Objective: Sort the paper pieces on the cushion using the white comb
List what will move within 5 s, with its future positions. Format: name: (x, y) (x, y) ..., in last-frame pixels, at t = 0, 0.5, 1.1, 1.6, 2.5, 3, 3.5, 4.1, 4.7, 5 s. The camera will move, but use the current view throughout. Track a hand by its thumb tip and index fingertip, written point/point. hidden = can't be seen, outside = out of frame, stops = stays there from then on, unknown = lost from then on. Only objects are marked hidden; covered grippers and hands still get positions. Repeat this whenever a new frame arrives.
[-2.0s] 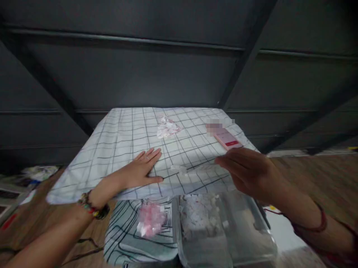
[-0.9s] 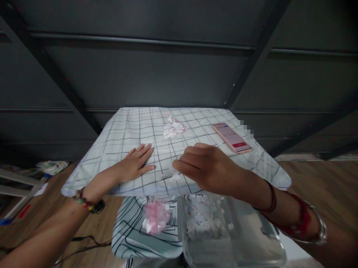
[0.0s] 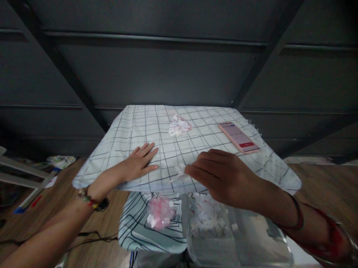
white comb: (182, 176) (186, 155) (189, 163) (203, 155) (222, 134) (193, 112) (191, 121) (193, 120) (199, 117) (203, 118)
small bunch of white paper pieces: (180, 171) (181, 170) (183, 172) (194, 176) hidden hidden hidden hidden hidden hidden
left hand: (158, 166)/(157, 150) (167, 171)/(166, 151) (167, 173)/(166, 151) (178, 172)/(177, 149) (176, 152)/(170, 135) (173, 137)/(163, 124) stops
right hand: (198, 170)/(190, 178) (206, 145)/(195, 152) (205, 149)/(194, 158) (221, 144)/(210, 154) (241, 126)/(225, 124) (204, 107)/(190, 105) (200, 118)/(188, 117) (203, 115)/(192, 117) (211, 114)/(199, 113) (214, 114)/(201, 115)

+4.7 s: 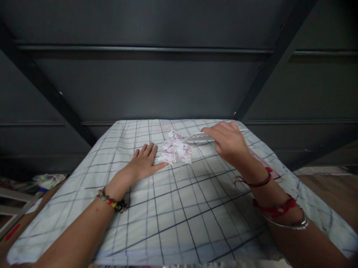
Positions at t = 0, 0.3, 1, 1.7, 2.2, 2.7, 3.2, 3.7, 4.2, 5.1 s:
white comb: (199, 139) (204, 141) (203, 147) (204, 146) (207, 148) (204, 149) (205, 146) (204, 148) (202, 150) (197, 157)
pink paper piece: hidden hidden hidden hidden hidden hidden (186, 159) (186, 159) (185, 162) (179, 175)
right hand: (216, 136)/(199, 134) (220, 137)/(202, 137) (220, 138)/(205, 143) (221, 138)/(204, 141) (223, 139)/(209, 144) (223, 139)/(206, 142) (223, 139)/(205, 141) (221, 141)/(204, 144) (219, 143)/(205, 148) (217, 147)/(201, 153)

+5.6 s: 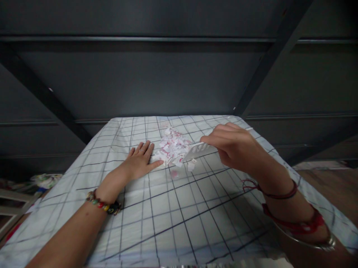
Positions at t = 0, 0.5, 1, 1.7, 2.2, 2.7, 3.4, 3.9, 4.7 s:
white comb: (200, 150) (195, 161) (194, 162) (195, 163) (187, 163) (181, 163) (194, 155) (189, 159) (184, 164)
pink paper piece: (174, 174) (174, 174) (174, 174) (171, 177) (167, 176) (160, 174) stops
right hand: (219, 142)/(203, 148) (216, 147)/(200, 156) (217, 148)/(201, 156) (216, 150)/(200, 159) (209, 150)/(193, 160) (198, 154)/(187, 161) (216, 142)/(200, 151) (211, 145)/(197, 155) (202, 150)/(191, 158)

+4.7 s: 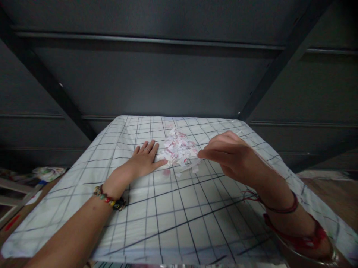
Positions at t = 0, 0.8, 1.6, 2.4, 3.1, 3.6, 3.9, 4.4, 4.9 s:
white comb: (191, 164) (191, 165) (199, 159) (180, 171) (182, 173) (180, 185) (175, 188) (168, 200) (148, 246)
pink paper piece: (166, 173) (166, 173) hidden (170, 181) (172, 186) (172, 186) (172, 186) (172, 186) (163, 213)
right hand: (210, 151)/(198, 159) (212, 152)/(198, 160) (221, 147)/(205, 156) (199, 163)/(186, 169) (203, 162)/(188, 166) (216, 198)/(187, 187) (210, 200)/(181, 186) (203, 212)/(176, 203) (185, 252)/(154, 243)

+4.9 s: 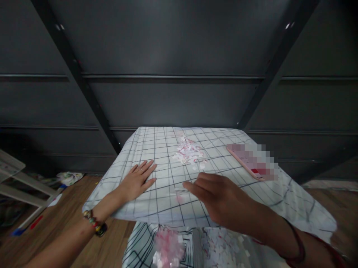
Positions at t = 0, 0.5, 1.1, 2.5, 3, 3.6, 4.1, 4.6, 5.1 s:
white comb: (183, 190) (184, 203) (188, 207) (208, 148) (218, 148) (219, 149) (217, 151) stops
pink paper piece: (180, 199) (176, 213) (176, 225) hidden hidden hidden hidden hidden hidden
left hand: (155, 179)/(156, 166) (155, 179)/(156, 166) (154, 179)/(156, 167) (183, 159)/(177, 139) (185, 166)/(183, 144) stops
right hand: (202, 190)/(186, 190) (211, 202)/(190, 200) (216, 209)/(192, 205) (220, 139)/(207, 141) (231, 142)/(218, 141) (233, 144)/(219, 144) (230, 146)/(217, 146) stops

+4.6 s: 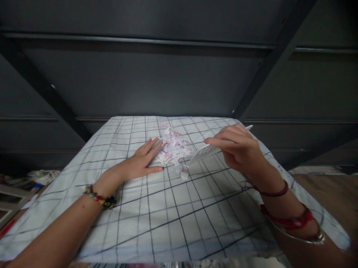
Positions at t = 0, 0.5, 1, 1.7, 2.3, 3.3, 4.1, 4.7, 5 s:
white comb: (204, 153) (203, 153) (210, 153) (208, 146) (213, 157) (216, 159) (212, 157) (209, 154) (213, 162)
left hand: (163, 169)/(162, 143) (163, 169)/(162, 143) (163, 169)/(162, 143) (166, 183)/(170, 146) (166, 180)/(168, 147) unknown
right hand: (223, 145)/(204, 146) (224, 145)/(204, 147) (229, 144)/(211, 148) (231, 141)/(211, 138) (230, 146)/(214, 149) (232, 148)/(215, 151) (231, 148)/(213, 150) (229, 147)/(208, 147) (232, 149)/(213, 152)

